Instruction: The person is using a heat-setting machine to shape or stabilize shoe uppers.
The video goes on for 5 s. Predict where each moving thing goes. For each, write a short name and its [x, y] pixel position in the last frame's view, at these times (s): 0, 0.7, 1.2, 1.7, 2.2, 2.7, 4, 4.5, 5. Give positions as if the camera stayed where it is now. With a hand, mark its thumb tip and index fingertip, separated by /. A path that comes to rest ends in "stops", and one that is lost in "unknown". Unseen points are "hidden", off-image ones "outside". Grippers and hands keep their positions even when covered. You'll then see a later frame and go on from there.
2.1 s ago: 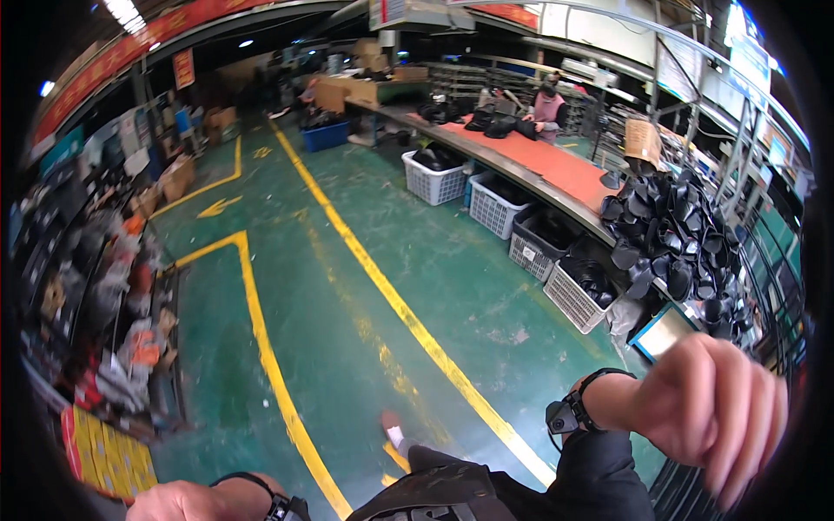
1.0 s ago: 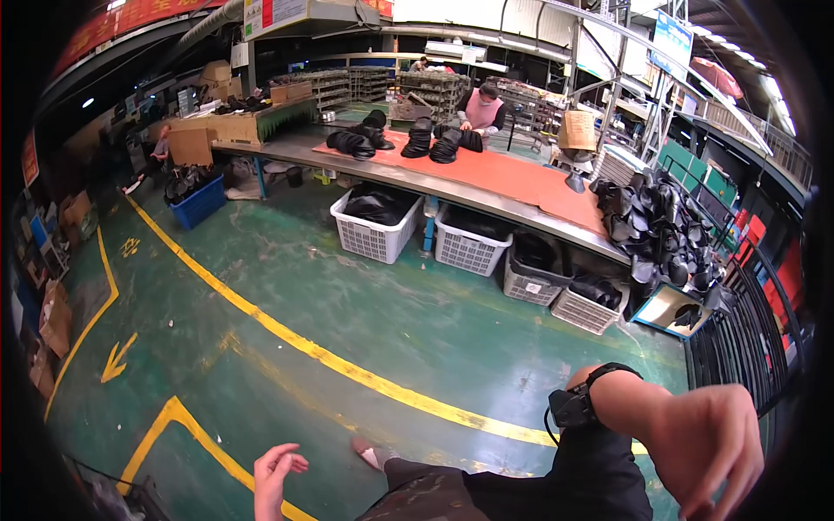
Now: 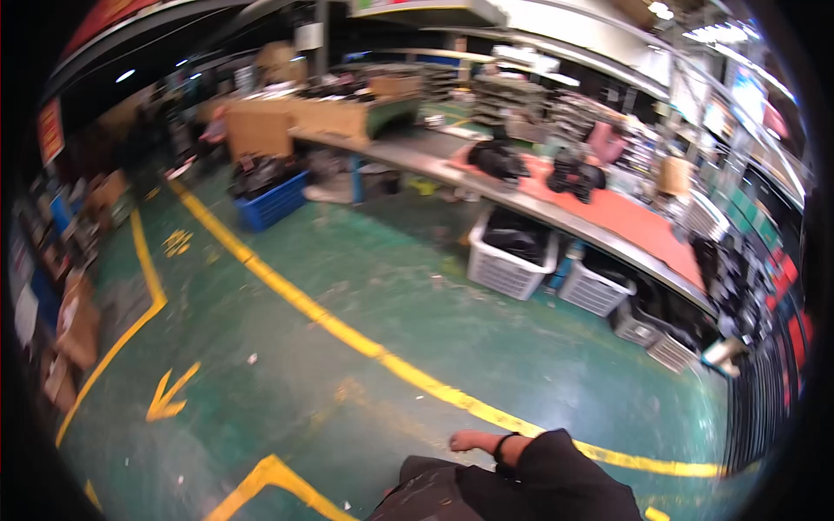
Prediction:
left hand: [327, 511]/[331, 511] [224, 509]/[229, 508] [158, 489]/[164, 489] [111, 472]/[116, 474] unknown
right hand: [449, 450]/[449, 450] [223, 357]/[225, 359] [139, 388]/[144, 390] [112, 387]/[115, 389] [69, 426]/[72, 428] [65, 427]/[68, 428] unknown

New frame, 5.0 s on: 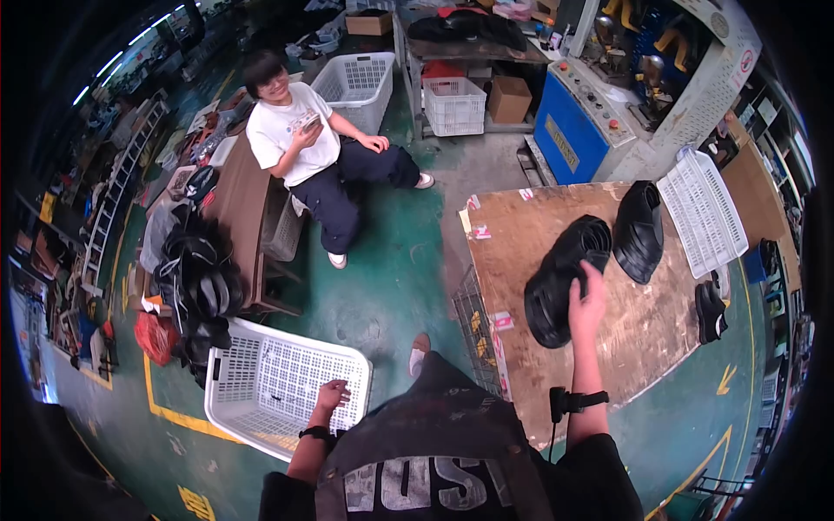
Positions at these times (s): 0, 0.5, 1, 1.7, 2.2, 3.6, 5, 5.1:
black leather shoe upper: hidden hidden [506, 19] [515, 15] [519, 32] [599, 33] [615, 52] [627, 91]
left hand: [344, 381]/[347, 382] [358, 254]/[360, 261] [441, 117]/[443, 122] [512, 34]/[510, 33] [511, 32]/[509, 32] [612, 14]/[621, 24] [597, 20]/[607, 26] [592, 25]/[600, 30]
right hand: [578, 283]/[586, 265] [603, 253]/[610, 256] [621, 200]/[629, 209] [562, 73]/[563, 73] [555, 55]/[556, 56] [629, 32]/[628, 35] [617, 86]/[615, 90] [618, 97]/[616, 102]

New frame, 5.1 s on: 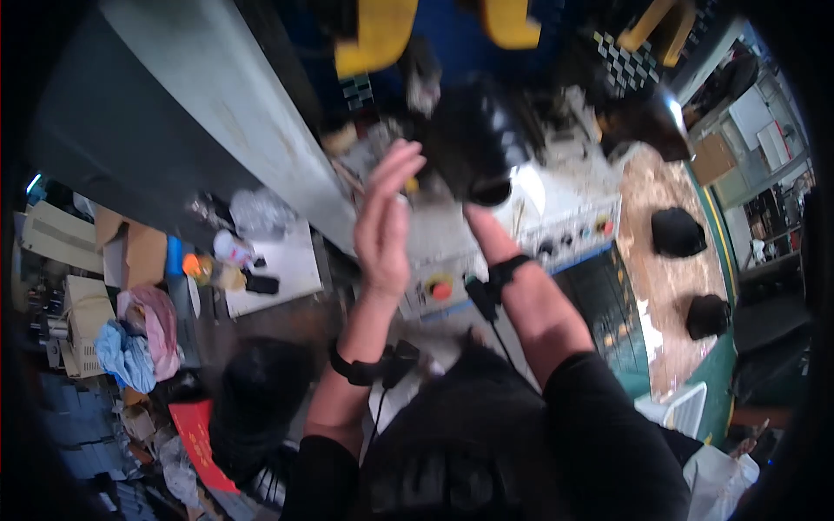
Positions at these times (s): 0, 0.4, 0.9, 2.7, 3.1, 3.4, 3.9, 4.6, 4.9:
black leather shoe upper: [477, 137] [479, 125] [435, 100] [428, 141] stops
black leather shoe upper: hidden hidden hidden [752, 257] [748, 156] [752, 167] hidden [656, 113] [655, 109]
left hand: [399, 199]/[416, 163] [345, 269]/[369, 259] [368, 299]/[379, 292] [590, 258]/[596, 244] [660, 57]/[646, 59] [650, 55]/[648, 51] [668, 104]/[667, 93] [622, 199]/[621, 176] [585, 245]/[589, 235]
right hand: [481, 165]/[473, 169] [503, 216]/[505, 216] [437, 128]/[448, 121] [657, 275]/[645, 263] [676, 78]/[665, 81] [649, 90]/[638, 94] [637, 189]/[616, 183] [569, 116]/[561, 116] [576, 111]/[572, 112]

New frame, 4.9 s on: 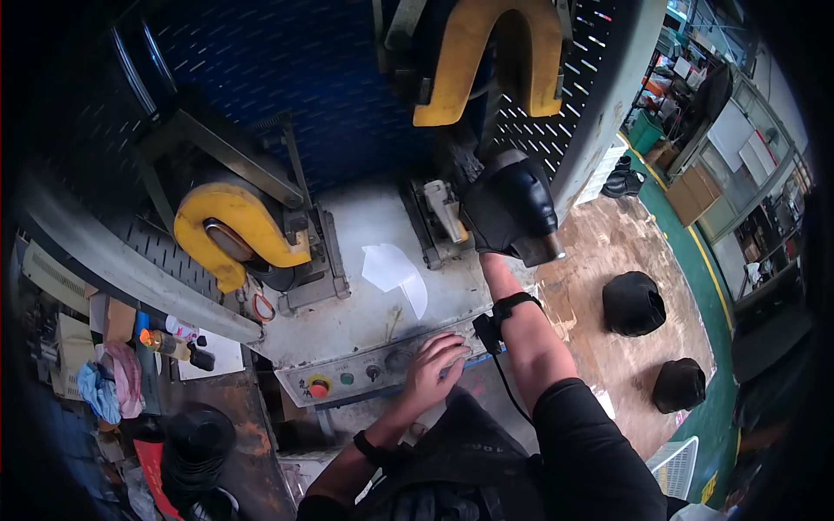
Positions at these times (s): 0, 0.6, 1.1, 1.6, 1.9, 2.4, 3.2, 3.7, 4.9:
black leather shoe upper: [267, 271] [267, 271] [267, 271] [265, 253] [268, 257] [266, 255] [366, 387] [524, 380] [631, 299]
black leather shoe upper: [511, 206] [473, 185] [487, 196] stops
left hand: [461, 362]/[467, 351] [412, 352]/[415, 345] [269, 312]/[264, 302] [290, 267]/[279, 269] [291, 271]/[282, 274] [292, 267]/[283, 271] [336, 424]/[336, 422] [463, 461]/[484, 451] [554, 376]/[561, 366]
right hand: [489, 198]/[489, 198] [453, 206]/[451, 213] [477, 223]/[467, 229] [453, 343]/[445, 348] [469, 366]/[463, 370] [479, 381]/[474, 383] [476, 345]/[449, 348] [551, 386]/[523, 378] [638, 304]/[651, 293]

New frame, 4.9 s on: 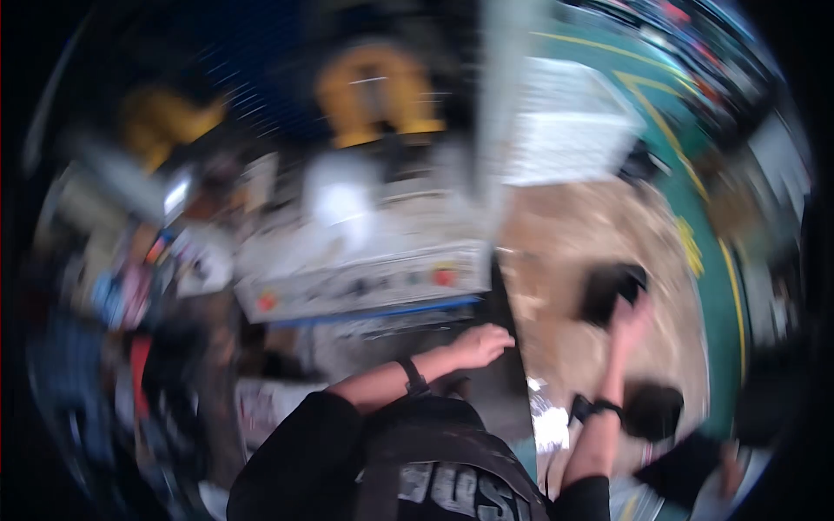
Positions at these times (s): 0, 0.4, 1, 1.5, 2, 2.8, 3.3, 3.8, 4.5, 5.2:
black leather shoe upper: [183, 333] [183, 333] [185, 334] [221, 316] [191, 239] [202, 240] [227, 200] [287, 181] [285, 148] [224, 184]
left hand: [500, 350]/[511, 342] [237, 355]/[237, 345] [162, 328]/[161, 324] [195, 325]/[202, 322] [157, 202]/[175, 182] [182, 167]/[202, 155] [180, 201]/[195, 187] [207, 256]/[215, 242] [232, 292]/[242, 290] [296, 254]/[304, 247]
right hand: [623, 299]/[642, 290] [616, 278]/[638, 270] [368, 281]/[365, 264] [204, 348]/[203, 337] [215, 192]/[219, 184] [278, 258]/[267, 256] [303, 212]/[308, 209] [305, 179]/[318, 173] [312, 174]/[320, 171] [325, 240]/[322, 242]

